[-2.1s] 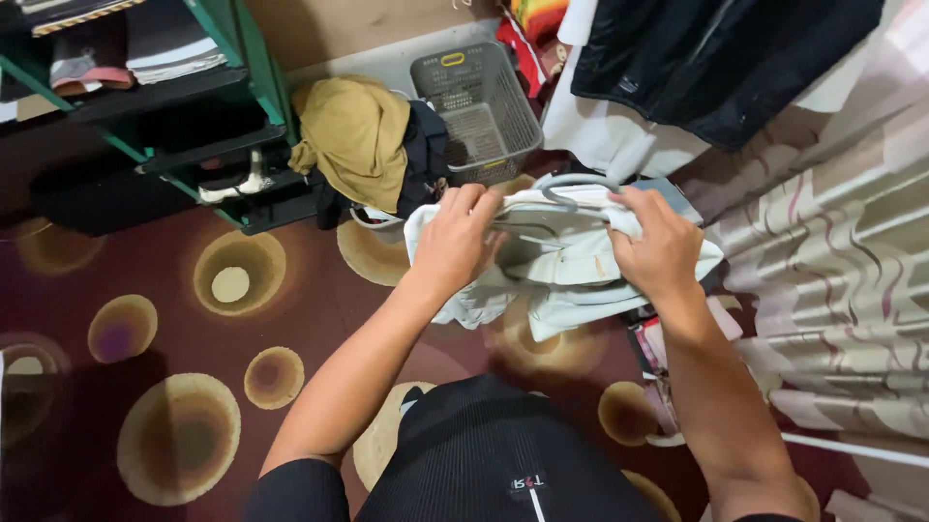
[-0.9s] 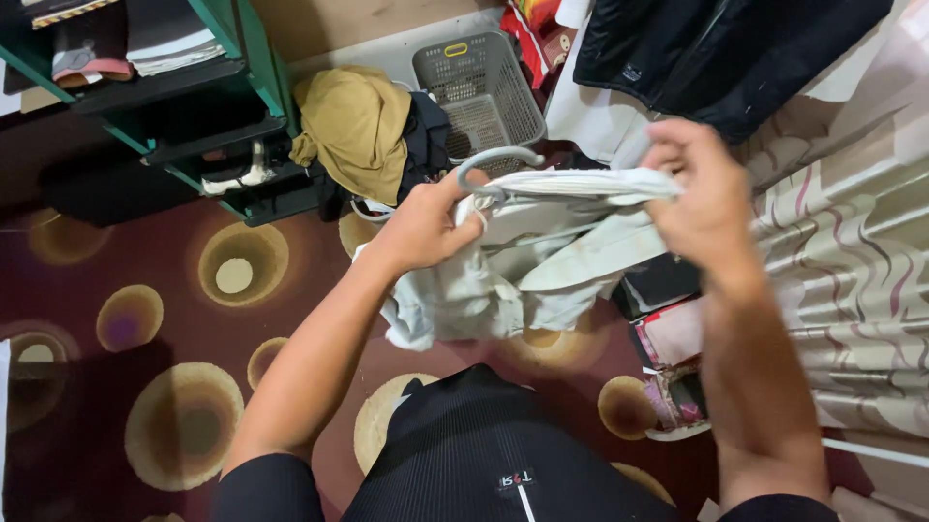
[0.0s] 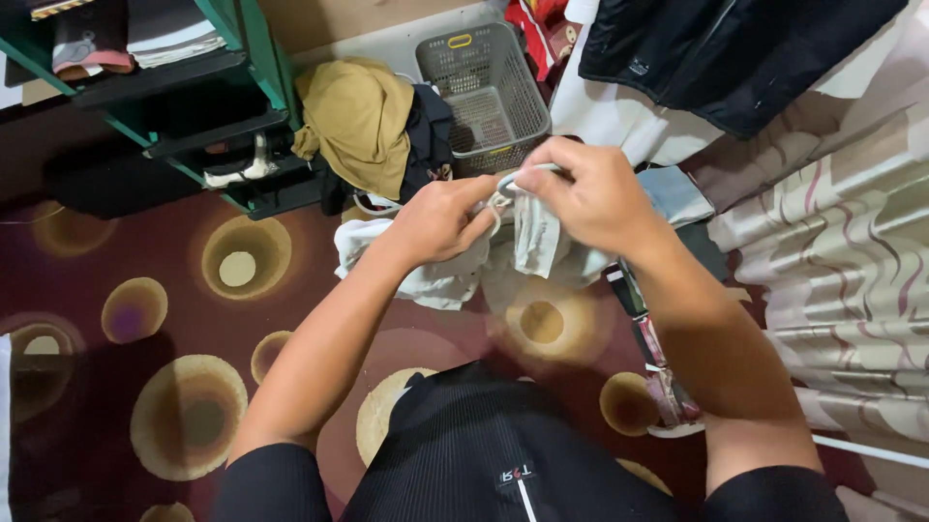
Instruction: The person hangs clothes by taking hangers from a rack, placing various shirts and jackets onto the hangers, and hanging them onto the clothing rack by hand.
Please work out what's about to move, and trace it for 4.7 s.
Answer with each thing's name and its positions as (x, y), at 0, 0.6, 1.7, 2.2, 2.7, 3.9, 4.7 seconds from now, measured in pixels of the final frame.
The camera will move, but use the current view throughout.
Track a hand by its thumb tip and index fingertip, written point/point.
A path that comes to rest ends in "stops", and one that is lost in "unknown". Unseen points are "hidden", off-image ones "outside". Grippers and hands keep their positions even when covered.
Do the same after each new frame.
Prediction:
white denim jacket: (508, 249) (524, 257) (681, 220) (719, 152) (713, 40) outside outside
light gray plastic hanger: (505, 193) (501, 169) (835, 85) outside outside outside outside
left hand: (495, 215)/(506, 183) (465, 202)/(458, 179) (609, 210)/(593, 194) (688, 145)/(682, 124) (608, 35)/outside outside outside
right hand: (522, 183)/(526, 160) (510, 142)/(526, 143) (799, 38)/(810, 58) outside/(853, 6) outside outside outside

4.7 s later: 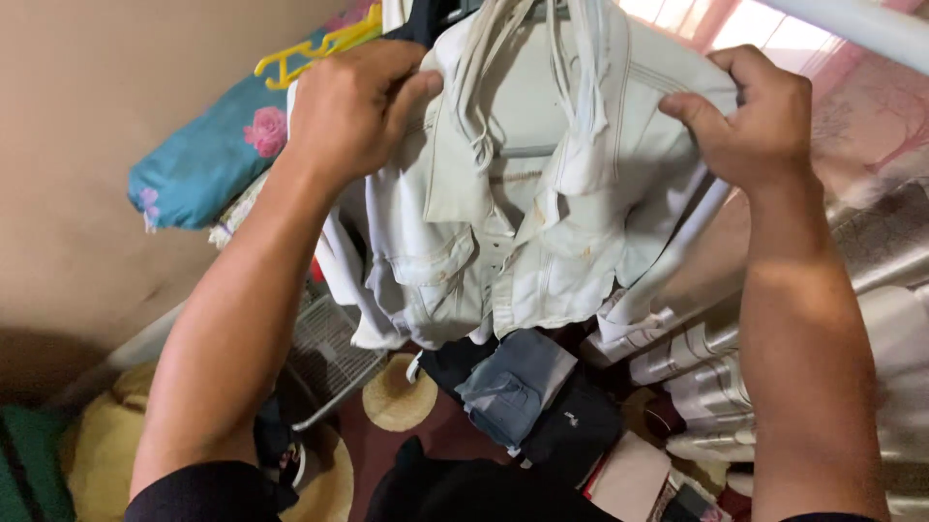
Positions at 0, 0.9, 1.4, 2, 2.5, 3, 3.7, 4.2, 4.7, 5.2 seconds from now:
white denim jacket: (530, 181) (529, 170) (529, 158) (518, 160) (530, 163) (523, 172) (524, 151) (517, 171) (493, 200) (483, 218)
light gray plastic hanger: (534, 17) (542, 133) (542, 133) (542, 133) (542, 133) (542, 133) (542, 133) (542, 133) (542, 133) hidden
left hand: (434, 80)/(421, 68) (490, 210)/(478, 193) (490, 198)/(498, 194) (499, 72)/outside outside (465, 166)/(446, 133) (516, 174)/(521, 178) (477, 264)/(475, 242) (453, 315)/(448, 301) (403, 349)/(369, 338)
right hand: (673, 102)/(705, 76) (539, 205)/(548, 199) (536, 228)/(544, 226) (578, 56)/(618, 9) (669, 0)/outside (659, 156)/(688, 108) (555, 240)/(566, 230) (549, 256)/(554, 235) (557, 294)/(559, 284) (641, 281)/(642, 283)

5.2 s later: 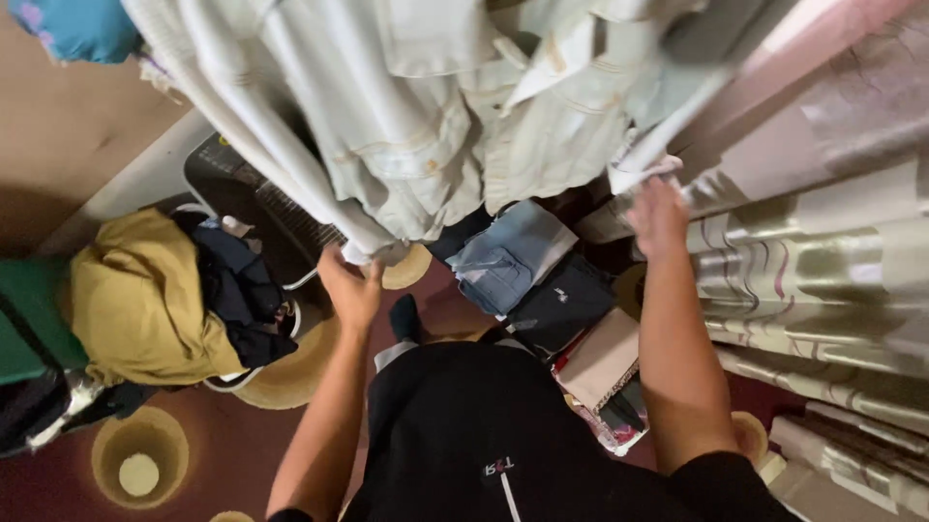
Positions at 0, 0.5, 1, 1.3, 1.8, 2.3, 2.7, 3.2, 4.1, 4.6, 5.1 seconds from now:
white denim jacket: (472, 101) (461, 124) (461, 143) (462, 150) (454, 148) (438, 134) (452, 155) (450, 215) (459, 247) (481, 215) (484, 230)
left hand: (380, 262)/(341, 250) (517, 280)/(524, 282) (564, 281)/(594, 289) (554, 268)/(581, 265) (538, 273)/(537, 263) (497, 327)/(513, 298) (505, 346)/(507, 316) (457, 373)/(466, 355) (484, 436)/(489, 423) (509, 383)/(527, 379) (512, 406)/(523, 396)
right hand: (655, 182)/(656, 183) (624, 256)/(608, 232) (639, 334)/(627, 309) (646, 335)/(625, 304) (615, 323)/(604, 306) (570, 332)/(560, 314) (552, 343)/(535, 326) (547, 400)/(529, 367) (565, 434)/(572, 421) (615, 390)/(588, 380) (592, 442)/(593, 427)

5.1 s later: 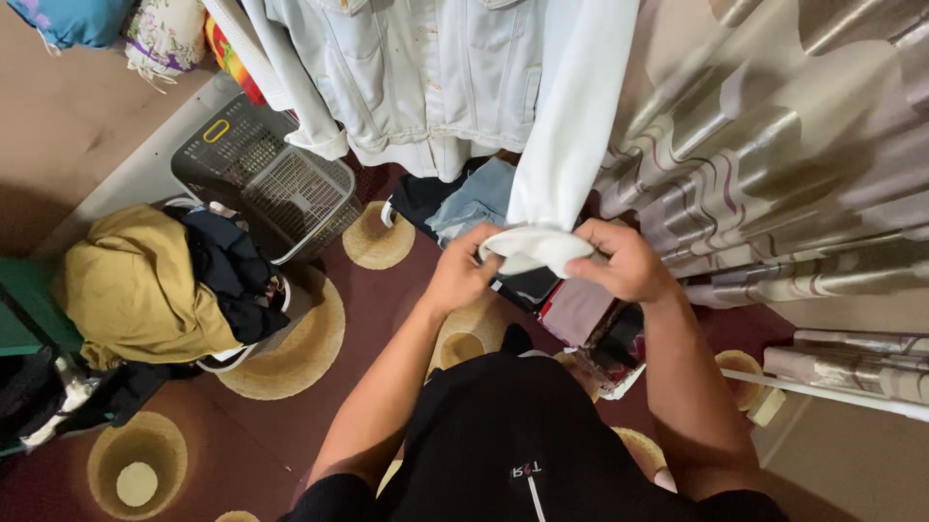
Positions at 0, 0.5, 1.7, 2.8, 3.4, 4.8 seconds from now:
white denim jacket: (443, 73) (432, 76) (427, 31) outside (439, 39) (439, 39)
left hand: (498, 256)/(505, 241) (493, 252)/(491, 237) (458, 219)/(449, 191) (306, 149)/(252, 91) (508, 189)/(528, 151) (534, 92)/(555, 71)
right hand: (572, 263)/(571, 253) (545, 253)/(563, 255) (544, 223)/(561, 193) (395, 116)/(414, 69) (595, 246)/(678, 206) (616, 260)/(648, 225)

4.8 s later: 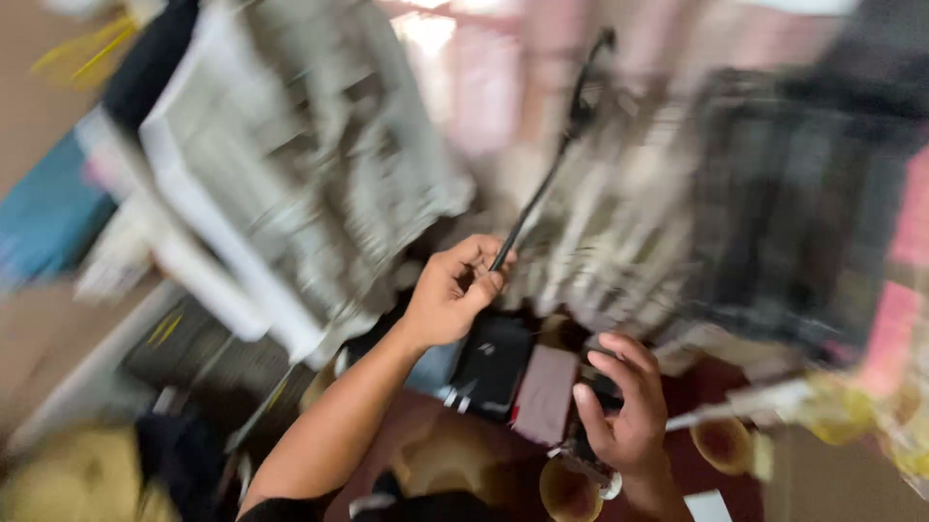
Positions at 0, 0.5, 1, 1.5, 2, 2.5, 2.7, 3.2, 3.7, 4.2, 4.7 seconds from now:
black plastic hanger: (566, 138) (248, 387) outside outside outside outside outside outside outside outside outside
mustard jacket with gray lining: (73, 476) (73, 476) (73, 476) (73, 476) (32, 505) (41, 509) (27, 517) outside (117, 424) (279, 463) (249, 521)
left hand: (497, 275)/(508, 258) (266, 509)/(265, 493) outside outside outside outside outside outside outside outside outside
right hand: (583, 383)/(599, 353) (340, 429)/(326, 412) outside outside outside outside outside outside outside outside (266, 444)/(252, 447)

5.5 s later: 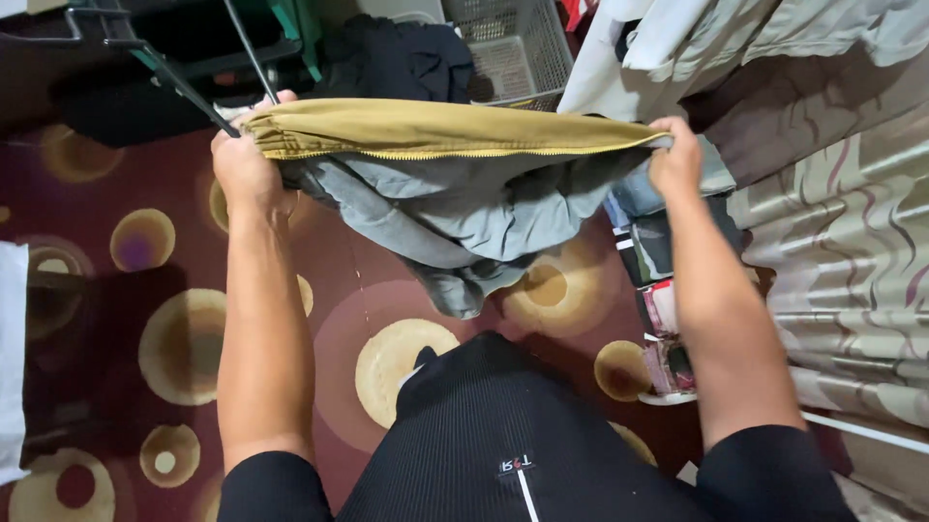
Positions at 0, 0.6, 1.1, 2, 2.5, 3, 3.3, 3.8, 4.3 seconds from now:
black plastic hanger: (152, 36) (535, 139) (467, 33) (173, 46) (10, 96) (141, 119) (334, 130) (487, 237) (502, 213)
mustard jacket with gray lining: (457, 181) (503, 236) (522, 211) (430, 228) (401, 256) (431, 220) (505, 212) (552, 234) (556, 217)
left hand: (269, 103)/(280, 99) (497, 205)/(483, 153) (489, 177)/(492, 159) (327, 142)/(347, 141) (256, 172)/(232, 149) (287, 195)/(272, 184) (359, 231)/(349, 217) (438, 297)/(442, 290) (479, 273)/(490, 272)
right hand: (659, 144)/(650, 125) (492, 194)/(494, 171) (487, 271)/(523, 235) (495, 260)/(495, 253) (531, 259)/(524, 242) (618, 169)/(611, 160) (584, 121)/(569, 117) (554, 144)/(548, 138) (575, 305)/(549, 243)

